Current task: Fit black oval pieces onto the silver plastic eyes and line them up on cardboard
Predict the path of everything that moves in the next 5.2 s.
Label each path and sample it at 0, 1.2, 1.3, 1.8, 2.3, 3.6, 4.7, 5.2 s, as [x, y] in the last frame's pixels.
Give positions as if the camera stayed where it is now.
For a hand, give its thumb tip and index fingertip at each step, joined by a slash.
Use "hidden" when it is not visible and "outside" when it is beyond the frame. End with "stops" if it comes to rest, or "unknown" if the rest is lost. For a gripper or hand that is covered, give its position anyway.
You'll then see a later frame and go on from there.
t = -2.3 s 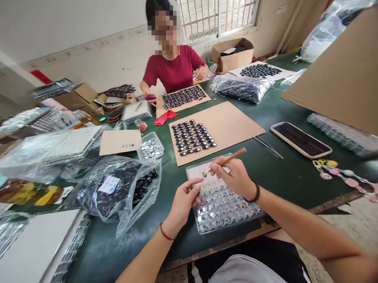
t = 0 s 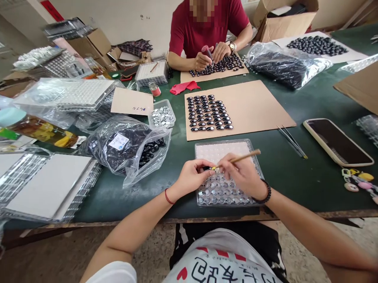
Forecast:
wooden pick-up stick with yellow tip: [237, 160] [224, 153] [225, 153] [249, 100] [228, 84] hidden hidden [212, 92]
black oval piece: [206, 168] [213, 169] [215, 170] [233, 111] [222, 94] hidden hidden hidden
black oval piece: hidden hidden hidden [175, 154] [179, 156] [182, 148] stops
silver plastic eye: [210, 168] [213, 167] [215, 168] [233, 110] [222, 93] hidden hidden hidden
left hand: [216, 172]/[216, 169] [210, 175]/[216, 174] [210, 176]/[216, 175] [180, 145]/[178, 141] [182, 154]/[178, 143] [187, 151]/[187, 140] [186, 152]/[188, 139] [183, 149]/[187, 139]
right hand: [224, 162]/[221, 169] [215, 172]/[215, 165] [215, 172]/[215, 166] [235, 114]/[237, 113] [223, 95]/[225, 94] [220, 121]/[217, 121] [216, 107]/[216, 108] [212, 97]/[213, 101]

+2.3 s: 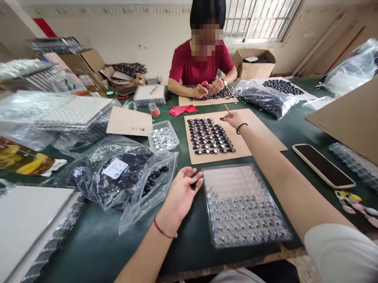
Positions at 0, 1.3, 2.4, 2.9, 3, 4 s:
wooden pick-up stick with yellow tip: [228, 111] hidden hidden [215, 117] [224, 120] [241, 177]
black oval piece: [193, 185] [197, 176] [197, 177] [196, 175] hidden hidden
left hand: [197, 183]/[192, 170] [203, 179]/[201, 167] [204, 181]/[201, 165] [200, 177]/[201, 165] [196, 173]/[199, 165] unknown
right hand: [224, 120]/[225, 119] [225, 145]/[222, 144] [219, 130]/[218, 131] [217, 122]/[216, 125] [222, 123]/[220, 127] [228, 181]/[228, 184]

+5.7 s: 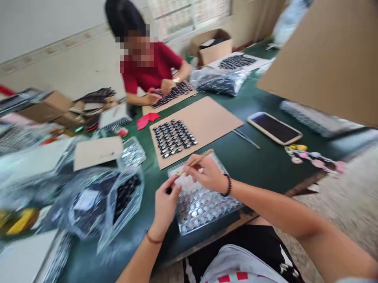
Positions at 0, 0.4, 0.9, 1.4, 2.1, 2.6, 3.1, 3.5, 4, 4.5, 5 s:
wooden pick-up stick with yellow tip: [196, 162] [196, 167] [195, 165] [196, 166] [192, 183] [193, 184] [192, 184] [192, 183] [188, 195] [180, 182] [178, 129]
black oval piece: [169, 190] [164, 194] [159, 191] [167, 185] [176, 188] [177, 187] [176, 187] [176, 187] [171, 189] [175, 186] [176, 136]
silver plastic eye: [177, 175] [172, 184] [172, 181] [173, 181] [178, 186] [177, 186] [176, 187] [176, 187] hidden hidden hidden
left hand: [178, 184]/[177, 179] [177, 185]/[178, 181] [162, 181]/[167, 176] [166, 180]/[171, 183] [183, 188]/[184, 182] [183, 189]/[183, 181] [181, 189]/[183, 181] [181, 189]/[183, 181] [175, 184]/[181, 182] [175, 186]/[178, 177] [152, 185]/[158, 181]
right hand: [183, 167]/[185, 171] [183, 173]/[185, 177] [183, 172]/[186, 174] [184, 174]/[185, 176] [181, 188]/[182, 191] [181, 188]/[181, 191] [180, 189]/[181, 190] [181, 188]/[183, 192] [177, 195]/[179, 197] [178, 186]/[176, 186] [177, 138]/[177, 137]

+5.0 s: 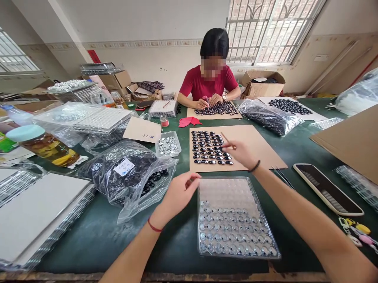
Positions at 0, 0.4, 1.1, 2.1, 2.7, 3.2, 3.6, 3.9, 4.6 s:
wooden pick-up stick with yellow tip: [227, 141] [220, 128] [225, 178] [250, 189] [256, 190] [237, 202] [237, 196] [243, 193] [236, 200]
black oval piece: [223, 147] [220, 132] hidden hidden hidden hidden hidden hidden hidden
black oval piece: hidden hidden hidden [210, 197] [207, 195] [205, 193] [203, 192] [197, 187] [212, 197]
left hand: [197, 181]/[200, 181] [163, 175]/[165, 170] [177, 169]/[179, 169] [219, 199]/[218, 197] [195, 165]/[199, 168] [214, 198]/[215, 195] [212, 190]/[209, 199] [209, 188]/[205, 190] [221, 203]/[220, 196]
right hand: [223, 149]/[222, 148] [219, 133]/[219, 134] [215, 182]/[219, 190] [237, 189]/[234, 195] [243, 190]/[239, 192] [225, 201]/[223, 202] [225, 195]/[225, 198] [230, 192]/[228, 195] [226, 199]/[224, 201]

